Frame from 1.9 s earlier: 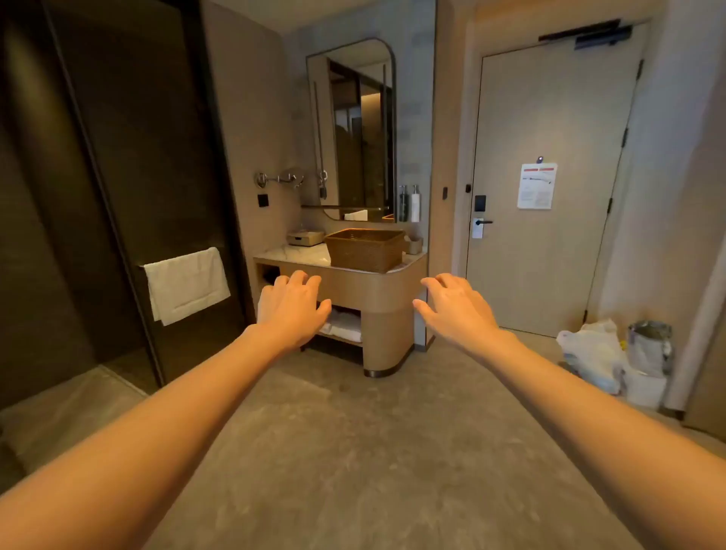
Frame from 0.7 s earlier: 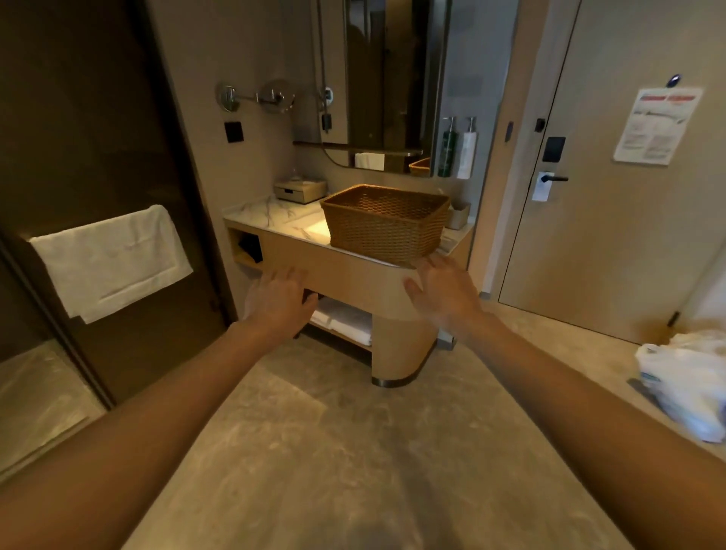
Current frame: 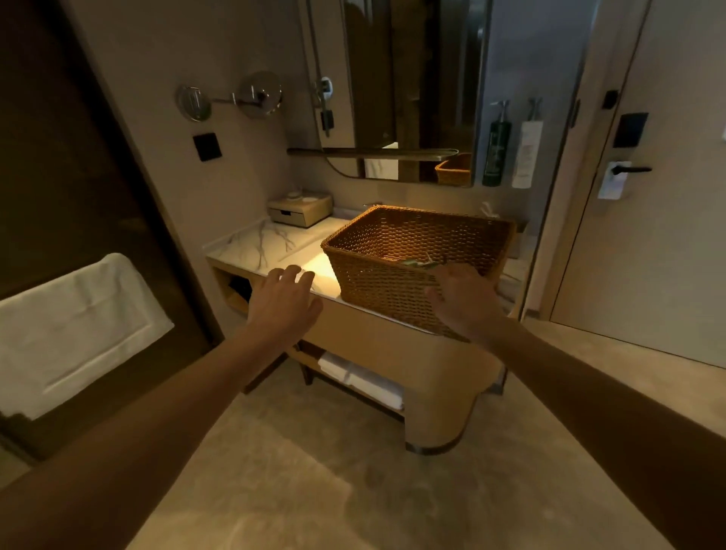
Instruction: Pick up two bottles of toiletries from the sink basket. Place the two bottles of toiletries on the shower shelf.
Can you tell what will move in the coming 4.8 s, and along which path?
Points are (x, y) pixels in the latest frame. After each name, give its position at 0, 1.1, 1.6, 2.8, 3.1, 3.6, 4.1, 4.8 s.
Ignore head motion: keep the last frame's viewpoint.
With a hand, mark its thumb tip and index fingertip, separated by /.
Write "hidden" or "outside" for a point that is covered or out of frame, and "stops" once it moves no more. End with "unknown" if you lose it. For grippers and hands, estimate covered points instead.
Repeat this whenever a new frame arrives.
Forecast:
dark green shampoo pump bottle: hidden (415, 275) (416, 283) (410, 226) (406, 201) (335, 204) (139, 372) outside
dark green body cleanser pump bottle: hidden (440, 285) (440, 285) (440, 247) (450, 210) (396, 185) (231, 322) outside
left hand: (320, 296)/(310, 269) (433, 263)/(434, 253) (425, 288)/(422, 281) (419, 231)/(419, 216) (415, 207)/(408, 186) (353, 201)/(319, 181) (169, 354)/(112, 339) outside
right hand: (428, 285)/(434, 270) (444, 253)/(459, 234) (450, 274)/(465, 261) (434, 240)/(447, 229) (443, 209)/(458, 192) (386, 178)/(387, 159) (210, 316)/(207, 292) outside

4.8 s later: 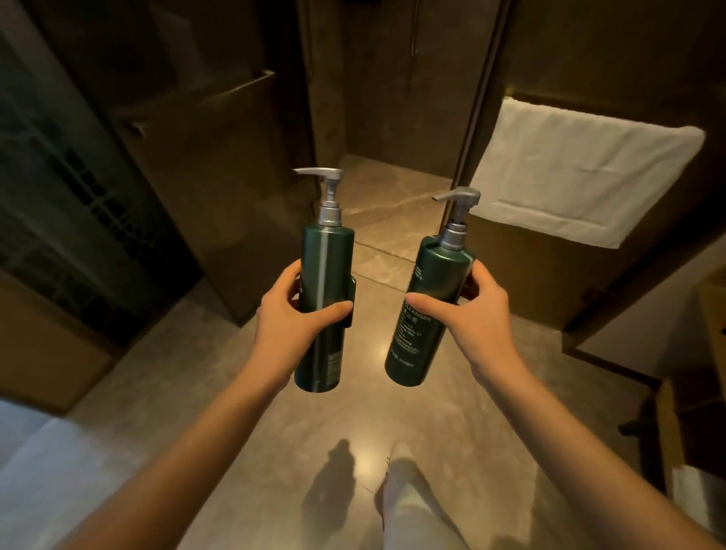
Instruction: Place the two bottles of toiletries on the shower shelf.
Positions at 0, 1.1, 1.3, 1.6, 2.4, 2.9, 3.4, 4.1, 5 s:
dark green shampoo pump bottle: (324, 301) (347, 69) (360, 61) (371, 30) outside outside outside outside outside
dark green body cleanser pump bottle: (430, 305) (391, 67) (401, 60) (408, 21) outside outside outside outside outside
left hand: (352, 304)/(318, 254) (358, 65)/(343, 46) (370, 53)/(359, 45) (382, 20)/(368, 14) outside outside outside outside outside
right hand: (408, 296)/(436, 259) (380, 63)/(393, 45) (391, 55)/(402, 44) (398, 15)/(409, 7) outside outside outside outside outside

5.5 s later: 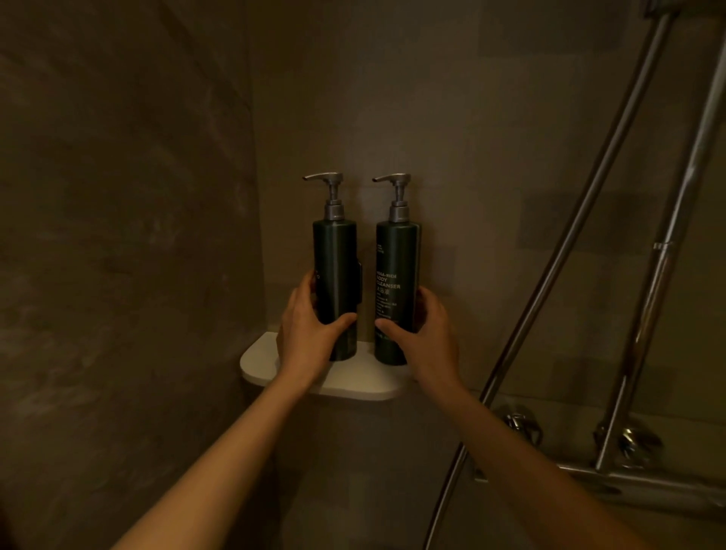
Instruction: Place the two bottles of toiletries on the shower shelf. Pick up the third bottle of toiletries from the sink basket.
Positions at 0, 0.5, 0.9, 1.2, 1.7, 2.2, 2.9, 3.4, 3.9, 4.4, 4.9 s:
left hand: (356, 316)/(319, 267) (353, 381)/(323, 340) outside outside unknown
right hand: (377, 321)/(411, 284) (436, 361)/(437, 337) outside outside unknown

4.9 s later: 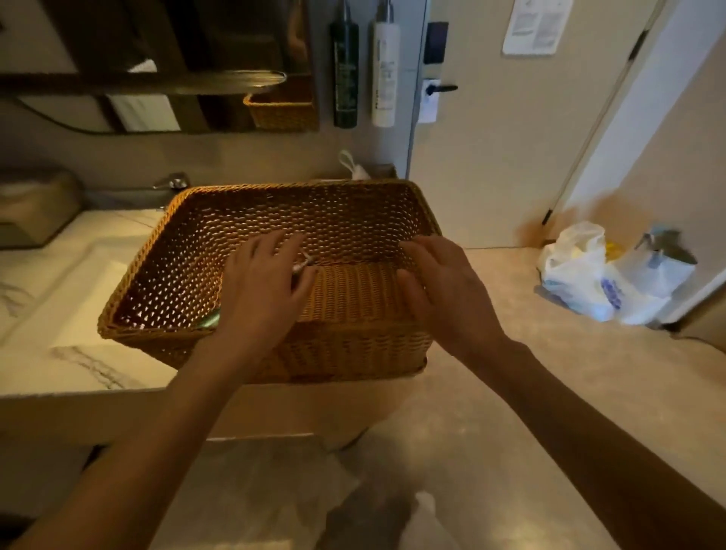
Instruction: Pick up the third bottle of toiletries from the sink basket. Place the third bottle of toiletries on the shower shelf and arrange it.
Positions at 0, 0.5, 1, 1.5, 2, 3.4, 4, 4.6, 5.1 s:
dark green body cleanser pump bottle: (216, 316) (216, 316) (253, 286) (237, 266) (249, 140) hidden hidden hidden hidden
left hand: (311, 267)/(298, 234) (254, 253)/(229, 230) (228, 257)/(205, 233) (216, 251)/(191, 235) (210, 225)/(212, 212) unknown
right hand: (402, 269)/(405, 242) (315, 238)/(308, 219) (250, 273)/(286, 283) (225, 258)/(245, 247) (237, 147)/(227, 83) unknown

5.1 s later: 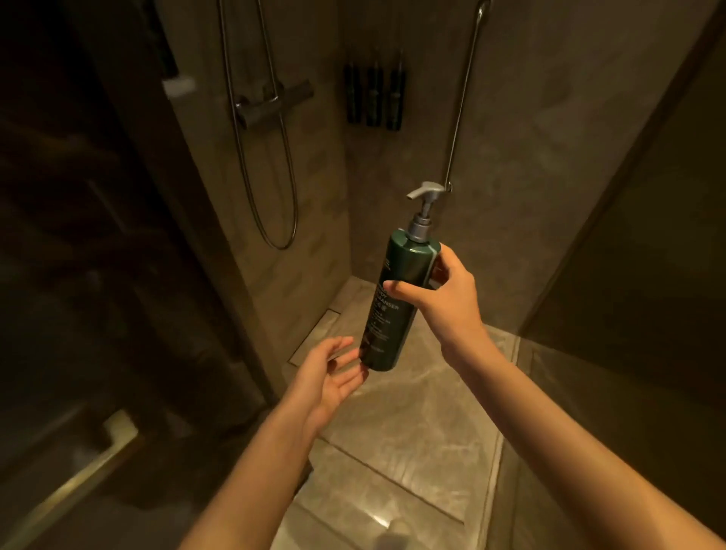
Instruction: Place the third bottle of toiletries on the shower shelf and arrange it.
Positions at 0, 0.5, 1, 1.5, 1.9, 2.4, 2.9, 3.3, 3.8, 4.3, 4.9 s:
dark green shampoo pump bottle: (157, 34) (157, 34) (157, 34) (157, 34) (157, 34) (157, 34) (157, 34) (157, 34) outside outside outside
dark green body cleanser pump bottle: (399, 295) (378, 199) (315, 126) (231, 52) outside (76, 14) (49, 11) (58, 7) (22, 16) stops
left hand: (341, 342)/(356, 341) (344, 250)/(352, 252) (297, 175)/(302, 175) (222, 124)/(220, 123) (142, 72)/(128, 76) (131, 82)/(82, 67) (95, 82)/(47, 50) (111, 63)/(51, 20) (80, 66)/(4, 25) (81, 47)/(9, 11) (65, 42)/outside
right hand: (387, 287)/(409, 250) (368, 192)/(378, 168) (307, 122)/(311, 104) (230, 52)/(206, 20) outside outside (74, 33)/outside (132, 34)/outside (95, 41)/outside (90, 42)/outside (95, 42)/(96, 2)

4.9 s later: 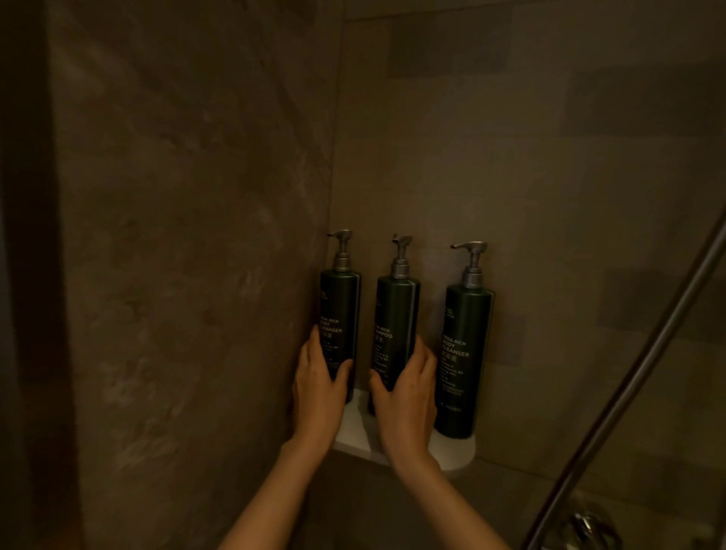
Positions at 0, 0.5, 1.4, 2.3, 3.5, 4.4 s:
left hand: (348, 357)/(318, 319) (344, 360)/(317, 321) (342, 358)/(314, 323) (405, 370)/(370, 328) stops
right hand: (373, 368)/(418, 334) (374, 370)/(414, 335) (369, 368)/(415, 334) (433, 364)/(479, 336) (429, 372)/(468, 338) (425, 372)/(463, 338)

